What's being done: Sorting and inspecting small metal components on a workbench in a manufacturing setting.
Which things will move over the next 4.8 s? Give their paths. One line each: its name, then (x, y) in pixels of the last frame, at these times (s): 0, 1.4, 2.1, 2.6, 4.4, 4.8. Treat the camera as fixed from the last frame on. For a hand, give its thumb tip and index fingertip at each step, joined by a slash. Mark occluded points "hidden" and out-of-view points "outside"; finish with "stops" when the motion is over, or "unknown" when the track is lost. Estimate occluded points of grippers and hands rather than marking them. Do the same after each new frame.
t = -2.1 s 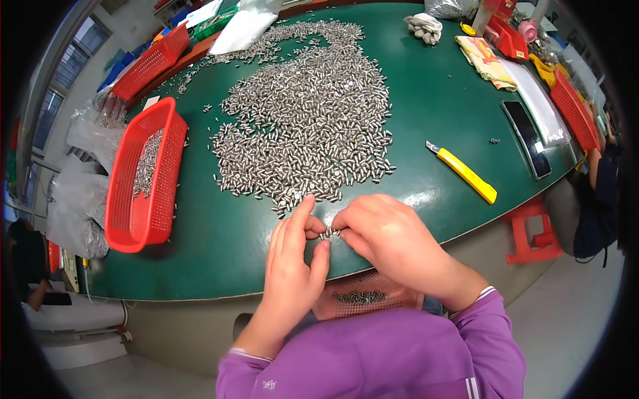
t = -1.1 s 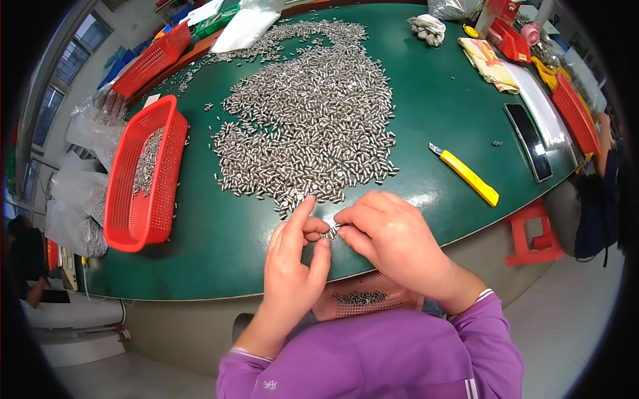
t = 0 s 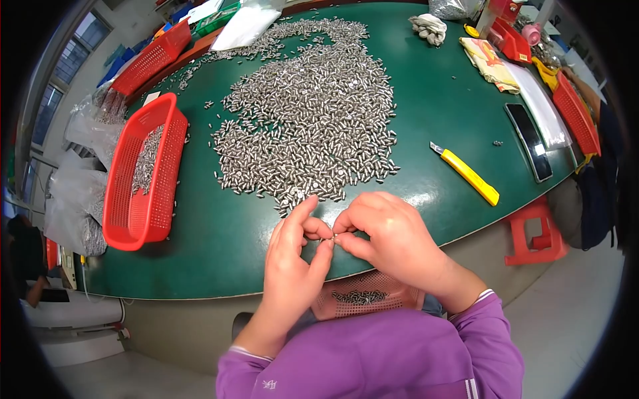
left hand: (325, 242)/(313, 196) (314, 243)/(310, 203) (317, 244)/(291, 191) (292, 244)/(267, 193) (331, 237)/(335, 202) (324, 236)/(332, 202)
right hand: (342, 238)/(347, 229) (337, 249)/(333, 231) (335, 247)/(330, 231) (330, 253)/(327, 238) (407, 299)/(402, 289) (395, 297)/(388, 291)

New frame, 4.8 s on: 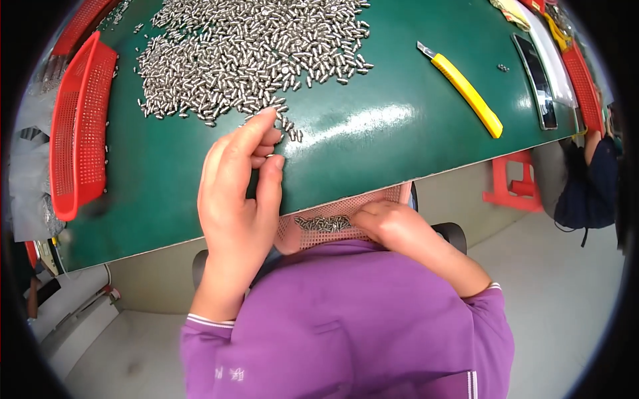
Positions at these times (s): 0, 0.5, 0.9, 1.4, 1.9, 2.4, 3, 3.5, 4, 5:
bunch of small metal pins: (293, 133) (293, 133) (293, 133) (293, 133) (285, 144) (291, 149) (290, 146) (290, 152) stops
left hand: (270, 158)/(275, 112) (271, 155)/(275, 110) (274, 158)/(275, 113) (273, 162)/(262, 107) (281, 156)/(267, 92) (285, 168)/(271, 97) (280, 164)/(271, 93) (276, 170)/(275, 102) (282, 172)/(269, 100) (284, 165)/(279, 103)
right hand: (366, 228)/(357, 221) (337, 221)/(334, 219) (347, 224)/(339, 220) (356, 237)/(344, 220) (309, 146)/(308, 136) (319, 156)/(312, 141) (311, 158)/(304, 136) (312, 155)/(304, 141) (322, 157)/(315, 141) (318, 156)/(319, 146)

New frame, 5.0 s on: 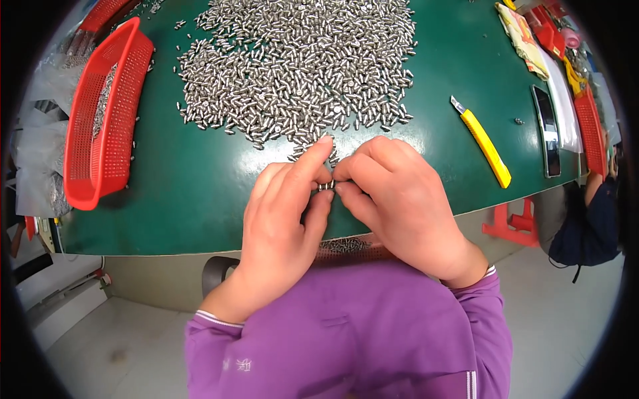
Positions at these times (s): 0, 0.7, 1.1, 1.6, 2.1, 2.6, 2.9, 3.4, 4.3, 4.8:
bunch of small metal pins: hidden hidden hidden hidden hidden hidden hidden (326, 162) (321, 179) (321, 186)
left hand: (320, 193)/(329, 139) (315, 197)/(320, 136) (314, 192)/(323, 139) (314, 199)/(318, 142) (313, 202)/(317, 140) (299, 201)/(300, 133) (281, 200)/(273, 130) (313, 181)/(314, 121) (303, 191)/(297, 125) (309, 193)/(301, 130)
right hand: (353, 190)/(357, 182) (356, 182)/(358, 177) (346, 190)/(350, 179) (346, 193)/(346, 181) (350, 191)/(349, 182) (344, 198)/(341, 177) (336, 216)/(333, 202) (348, 170)/(345, 159) (339, 177)/(332, 167) (341, 188)/(340, 178)

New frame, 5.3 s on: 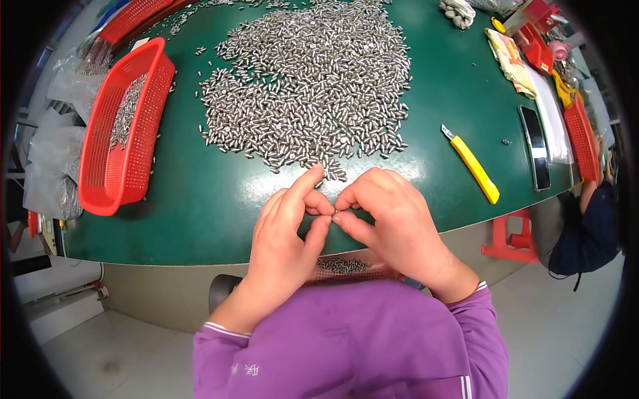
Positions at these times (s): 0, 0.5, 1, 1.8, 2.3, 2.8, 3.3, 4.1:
bunch of small metal pins: hidden hidden hidden (325, 190) (328, 201) (325, 209) (333, 233) hidden
left hand: (319, 219)/(320, 166) (321, 221)/(319, 160) (297, 213)/(286, 155) (317, 203)/(313, 150) (316, 211)/(311, 160) (313, 213)/(309, 164) (296, 204)/(284, 151) (319, 210)/(325, 158)
right hand: (346, 217)/(350, 207) (347, 222)/(348, 209) (340, 239)/(338, 223) (344, 194)/(340, 184) (343, 207)/(343, 197) (338, 213)/(343, 203) (337, 242)/(334, 227) (348, 205)/(349, 197)

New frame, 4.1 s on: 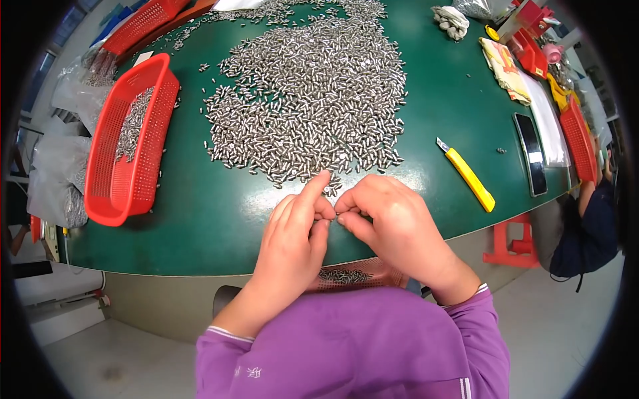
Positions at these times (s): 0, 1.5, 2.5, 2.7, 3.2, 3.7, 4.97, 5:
bunch of small metal pins: (334, 217) (321, 213) (322, 204) (322, 204) (329, 207) (326, 207) hidden hidden
left hand: (321, 222)/(326, 173) (314, 215)/(309, 168) (313, 202)/(299, 165) (314, 206)/(304, 169) (310, 208)/(301, 173) (314, 206)/(306, 169) (291, 211)/(272, 166) (294, 208)/(276, 162)
right hand: (348, 217)/(349, 209) (338, 227)/(339, 215) (333, 204)/(337, 196) (336, 210)/(340, 201) (340, 214)/(340, 198) (338, 214)/(339, 207) (336, 264)/(335, 253) (339, 270)/(337, 258)

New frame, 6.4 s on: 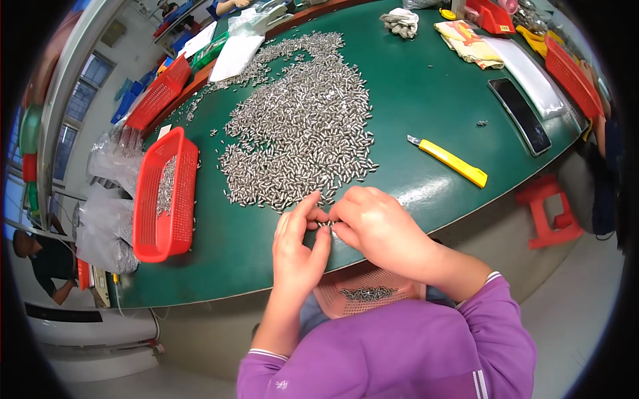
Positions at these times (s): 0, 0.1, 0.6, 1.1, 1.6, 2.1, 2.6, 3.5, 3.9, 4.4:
bunch of small metal pins: (326, 224) (328, 226) (334, 227) (334, 232) (332, 230) (333, 232) (331, 233) (337, 231) stops
left hand: (323, 229)/(316, 191) (323, 228)/(317, 193) (323, 232)/(314, 199) (328, 235)/(314, 202) (327, 231)/(314, 196) (327, 232)/(319, 202) (329, 237)/(322, 203) (329, 238)/(315, 203) (330, 237)/(318, 203) (331, 239)/(324, 206)
right hand: (341, 228)/(337, 217) (343, 229)/(340, 219) (344, 231)/(341, 221) (340, 232)/(342, 223) (341, 232)/(343, 224) (342, 231)/(343, 225) (341, 233)/(341, 226) (344, 235)/(340, 223) (344, 236)/(345, 227) (344, 238)/(346, 228)

